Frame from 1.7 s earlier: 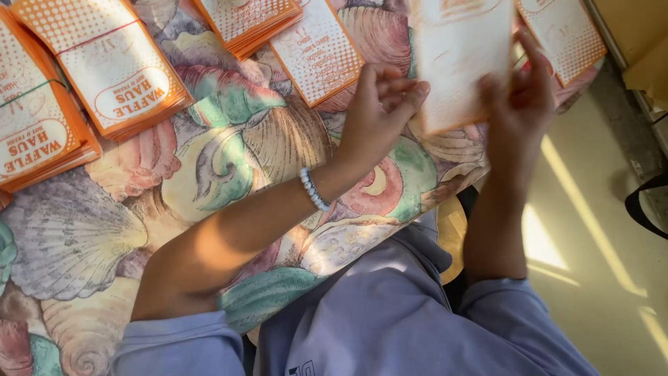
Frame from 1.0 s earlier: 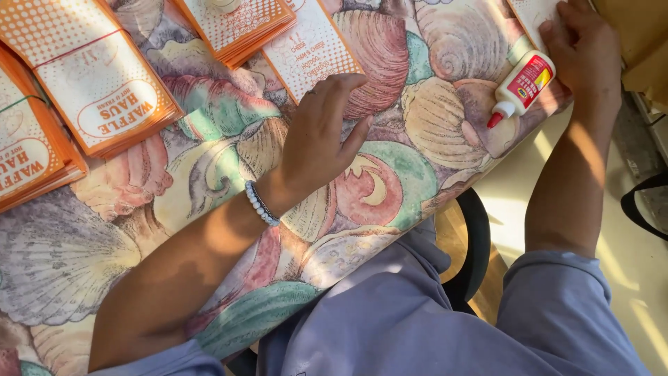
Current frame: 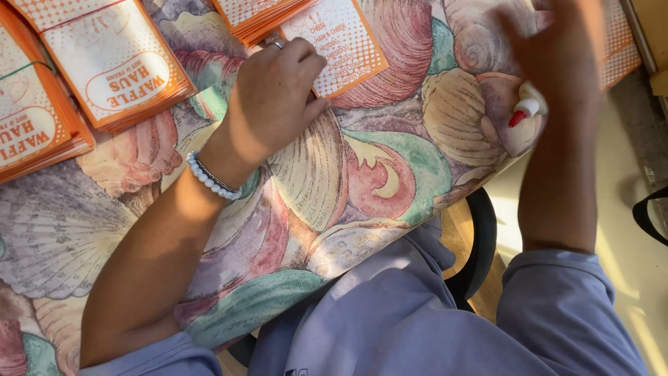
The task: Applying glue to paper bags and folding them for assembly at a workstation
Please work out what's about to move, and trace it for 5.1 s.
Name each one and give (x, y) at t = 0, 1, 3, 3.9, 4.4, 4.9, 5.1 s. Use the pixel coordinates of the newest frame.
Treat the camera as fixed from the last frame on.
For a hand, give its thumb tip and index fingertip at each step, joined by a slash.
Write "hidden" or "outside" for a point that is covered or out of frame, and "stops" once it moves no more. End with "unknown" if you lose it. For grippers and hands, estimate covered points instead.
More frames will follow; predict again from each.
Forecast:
white glue bottle with red nozzle: (528, 104) (528, 104) (590, 192) (438, 202) (462, 190) (474, 180) (429, 209)
orange and white Waffle Haus paper bag: (334, 42) (395, 84) (397, 117) (395, 121) stops
left hand: (331, 97)/(318, 72) (380, 125)/(378, 126) (383, 168)/(421, 144) (375, 196)/(422, 147) stops
right hand: (461, 25)/outside (432, 139)/(445, 111) (553, 191)/(575, 156) (408, 194)/(426, 183) (442, 177)/(459, 167) (455, 166)/(471, 166) (413, 196)/(430, 183)

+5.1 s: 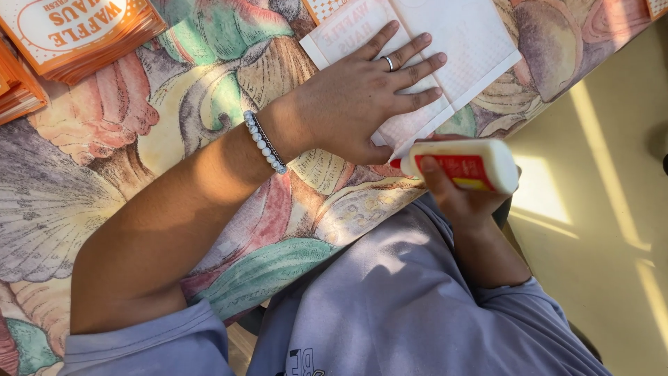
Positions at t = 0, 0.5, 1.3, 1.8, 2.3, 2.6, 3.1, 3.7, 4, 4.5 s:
white glue bottle with red nozzle: (459, 165) (484, 148) (550, 104) (632, 126) (510, 155) (475, 167) (481, 167) (552, 132) (526, 137) (576, 114)
orange and white Waffle Haus paper bag: (411, 61) (411, 60) (415, 58) (401, 74) (424, 55) (415, 65) (409, 67) (428, 108) (438, 100) (427, 91)
left hand: (388, 154)/(442, 91) (389, 153)/(443, 88) (391, 151)/(446, 90) (410, 135)/(448, 83) (435, 120)/(446, 71) (407, 159)/(418, 110) (403, 161)/(416, 109) (394, 160)/(392, 136) (395, 162)/(420, 91) (393, 162)/(412, 86)
right hand: (432, 153)/(451, 137) (465, 130)/(486, 123) (533, 92)/(563, 103) (613, 117)/(588, 107) (451, 148)/(474, 136) (426, 156)/(452, 146) (441, 146)/(461, 145) (495, 124)/(535, 127) (486, 123)/(512, 124) (534, 97)/(565, 105)

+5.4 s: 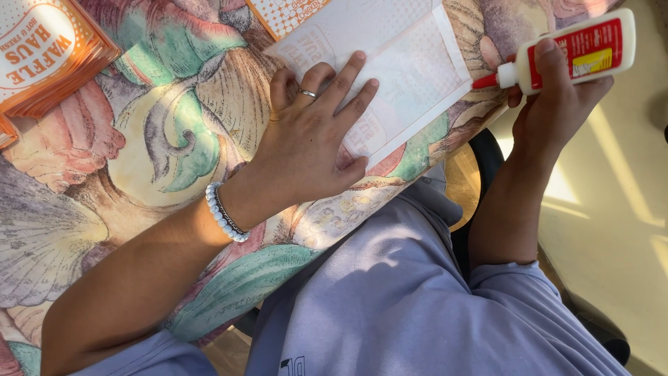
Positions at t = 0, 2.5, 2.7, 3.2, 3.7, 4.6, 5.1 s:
white glue bottle with red nozzle: (569, 55) outside stops
orange and white Waffle Haus paper bag: (376, 73) (452, 19) outside (459, 56) (447, 84) (430, 89) (411, 87)
left hand: (365, 160)/(371, 85) (393, 68)/(385, 52) (388, 47)/(378, 33) (411, 41)/(403, 1) (410, 53)/(408, 25) (384, 40)/(389, 22) (386, 38)/(382, 29)

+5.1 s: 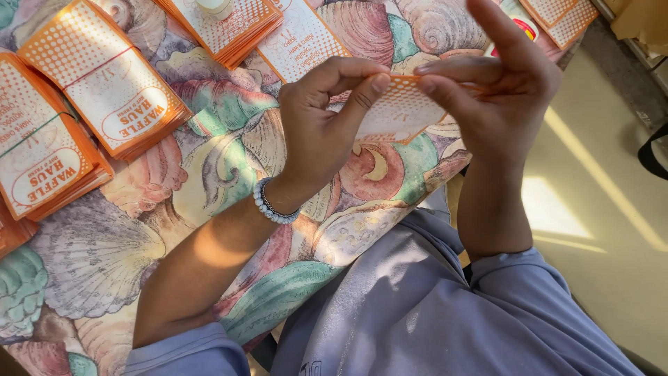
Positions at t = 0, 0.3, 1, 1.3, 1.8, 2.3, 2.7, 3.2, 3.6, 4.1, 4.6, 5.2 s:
orange and white Waffle Haus paper bag: (402, 109) (407, 87) (428, 91) (424, 88) (423, 89) (423, 92) (425, 92) (427, 91) (398, 132) (376, 131) (386, 138) (393, 135)
left hand: (381, 76)/(378, 72) (347, 55)/(348, 39) (370, 62)/(367, 62) (368, 58)/(361, 45) (367, 55)/(366, 46) (362, 53)/(361, 45) (363, 56)/(361, 47) (362, 59)/(360, 52) (365, 133)/(367, 99) (366, 161)/(367, 133) (336, 159)/(350, 130) (340, 168)/(358, 133)
right hand: (421, 77)/outside (414, 116)/(459, 42) (488, 83)/(580, 18) (481, 73)/(579, 15) (485, 69)/(574, 6) (497, 63)/(592, 9) (498, 64)/(594, 10) (496, 63)/(585, 8) (425, 85)/(422, 55) (379, 125)/(368, 110) (430, 99)/(417, 90) (450, 98)/(438, 89)

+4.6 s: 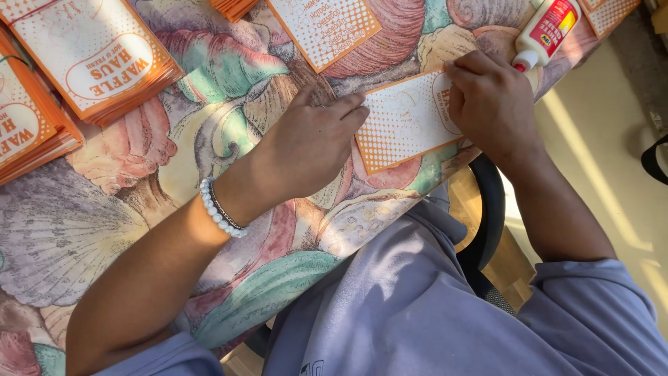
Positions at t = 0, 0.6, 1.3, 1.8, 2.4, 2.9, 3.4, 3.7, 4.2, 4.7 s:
orange and white Waffle Haus paper bag: (409, 120) (424, 120) (470, 116) outside outside outside outside outside outside outside
orange and white Waffle Haus paper bag: (325, 23) (325, 23) (325, 23) (325, 23) (325, 23) (325, 23) (325, 23) (325, 23) outside outside
left hand: (350, 140)/(368, 108) (353, 150)/(376, 112) (430, 181)/(417, 109) (450, 35)/outside (424, 51)/outside (423, 55)/(417, 3) (421, 55)/(419, 0) (414, 20)/outside (344, 81)/(326, 37) (336, 62)/(337, 69)
right hand: (458, 79)/(445, 68) (481, 80)/(468, 68) (483, 149)/(548, 81) (528, 22)/outside outside outside unknown

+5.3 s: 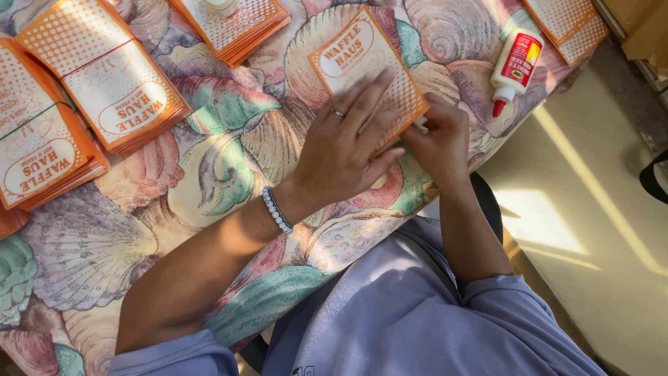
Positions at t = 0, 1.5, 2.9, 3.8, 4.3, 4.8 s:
white glue bottle with red nozzle: (516, 65) (554, 124) (430, 165) (444, 157) (454, 148) (453, 148)
orange and white Waffle Haus paper bag: (367, 75) (363, 114) stops
left hand: (408, 145)/(397, 109) (357, 171)/(379, 133) (338, 194)/(373, 141) stops
right hand: (399, 118)/(397, 116) (521, 127)/(580, 117) (396, 158)/(415, 162) (413, 149)/(442, 150) (427, 135)/(444, 139) (429, 137)/(449, 140)

